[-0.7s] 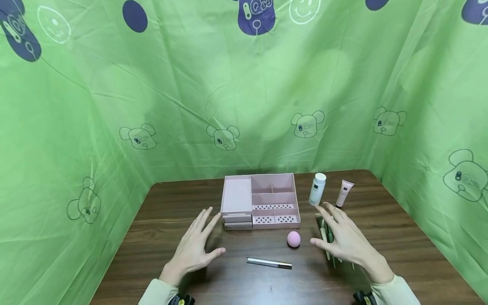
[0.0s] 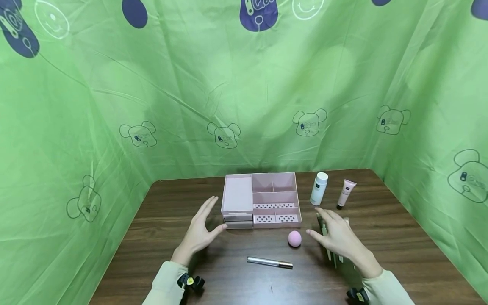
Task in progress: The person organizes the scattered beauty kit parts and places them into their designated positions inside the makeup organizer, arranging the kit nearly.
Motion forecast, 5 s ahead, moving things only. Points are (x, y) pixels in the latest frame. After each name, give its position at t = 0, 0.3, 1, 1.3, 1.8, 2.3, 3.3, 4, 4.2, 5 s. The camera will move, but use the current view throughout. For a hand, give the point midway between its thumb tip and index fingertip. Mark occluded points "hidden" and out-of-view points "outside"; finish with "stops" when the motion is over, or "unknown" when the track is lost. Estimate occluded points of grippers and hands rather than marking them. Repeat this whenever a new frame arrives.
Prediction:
cream makeup brush with dark ferrule: (324, 237) (324, 237) (324, 237) (324, 237) (325, 236) (322, 237) (322, 230) (319, 218) (317, 216) (303, 204)
left hand: (220, 213) (221, 208) (225, 206) stops
right hand: (312, 221) (312, 221) (315, 222) (317, 223) (319, 225) (320, 228) (318, 224) (315, 214) (313, 211) (301, 200)

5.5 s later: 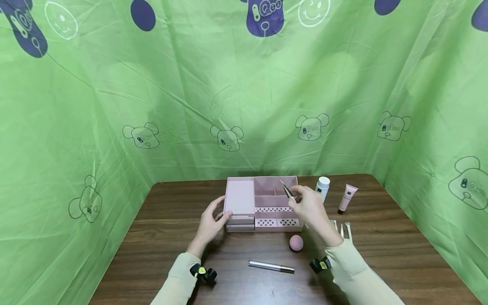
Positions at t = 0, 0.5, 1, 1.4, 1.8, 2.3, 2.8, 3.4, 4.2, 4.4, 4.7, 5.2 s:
cream makeup brush with dark ferrule: (294, 201) (279, 195) (270, 195) (261, 192) (254, 189) (246, 187) (240, 187) (232, 197) stops
right hand: (290, 196) (275, 190) (265, 187) (255, 185) (250, 183) (241, 180) (236, 180) (234, 177) (243, 177) (247, 178) (256, 180) (271, 183)

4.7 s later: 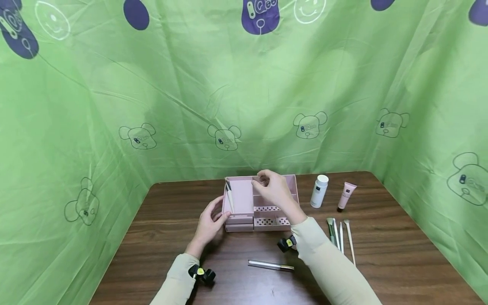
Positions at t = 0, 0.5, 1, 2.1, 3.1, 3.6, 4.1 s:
right hand: (254, 179) (269, 183) (283, 188) (305, 200) (324, 214) (328, 221) (329, 226)

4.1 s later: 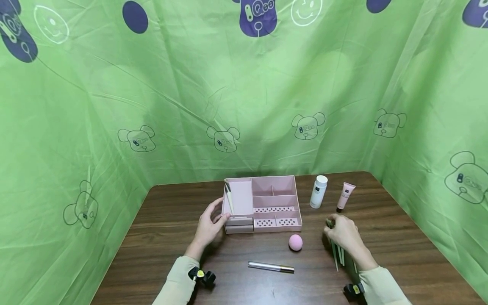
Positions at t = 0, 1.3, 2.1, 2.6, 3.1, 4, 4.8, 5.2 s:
green makeup brush: (334, 245) (328, 243) (329, 244) (325, 236) (320, 228) (309, 216) (290, 207) (284, 205)
right hand: (328, 226) (328, 231) (324, 232) (321, 224) (314, 215) (305, 202) (285, 192) (280, 190)

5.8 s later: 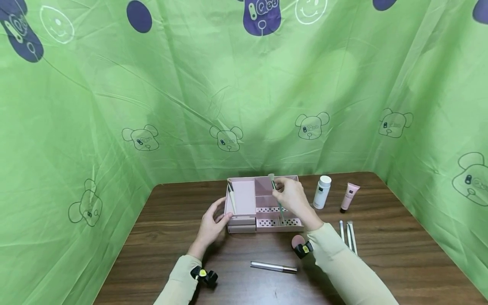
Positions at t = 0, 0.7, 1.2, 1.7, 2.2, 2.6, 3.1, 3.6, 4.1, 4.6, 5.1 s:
green makeup brush: (278, 201) (265, 196) (256, 196) (252, 193) (247, 191) (238, 198) stops
right hand: (273, 186) (260, 182) (251, 182) (247, 180) (242, 179) (239, 176) (247, 179) (260, 183) (270, 183) (282, 186) (296, 190)

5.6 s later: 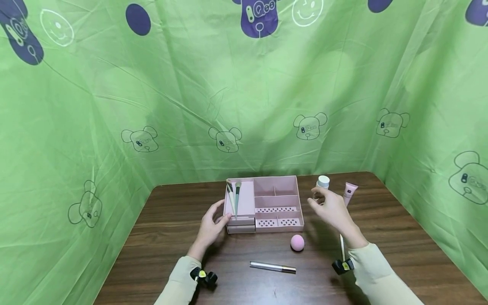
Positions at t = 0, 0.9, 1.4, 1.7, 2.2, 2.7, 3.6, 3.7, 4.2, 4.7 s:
long ivory makeup brush: (353, 246) (353, 246) (353, 246) (353, 246) (353, 246) (353, 247) (359, 248) (360, 247) (355, 239) (345, 231)
right hand: (311, 196) (333, 206) (349, 213) (353, 217) (352, 225) (353, 229) (353, 228) (353, 227) (347, 220) (336, 213)

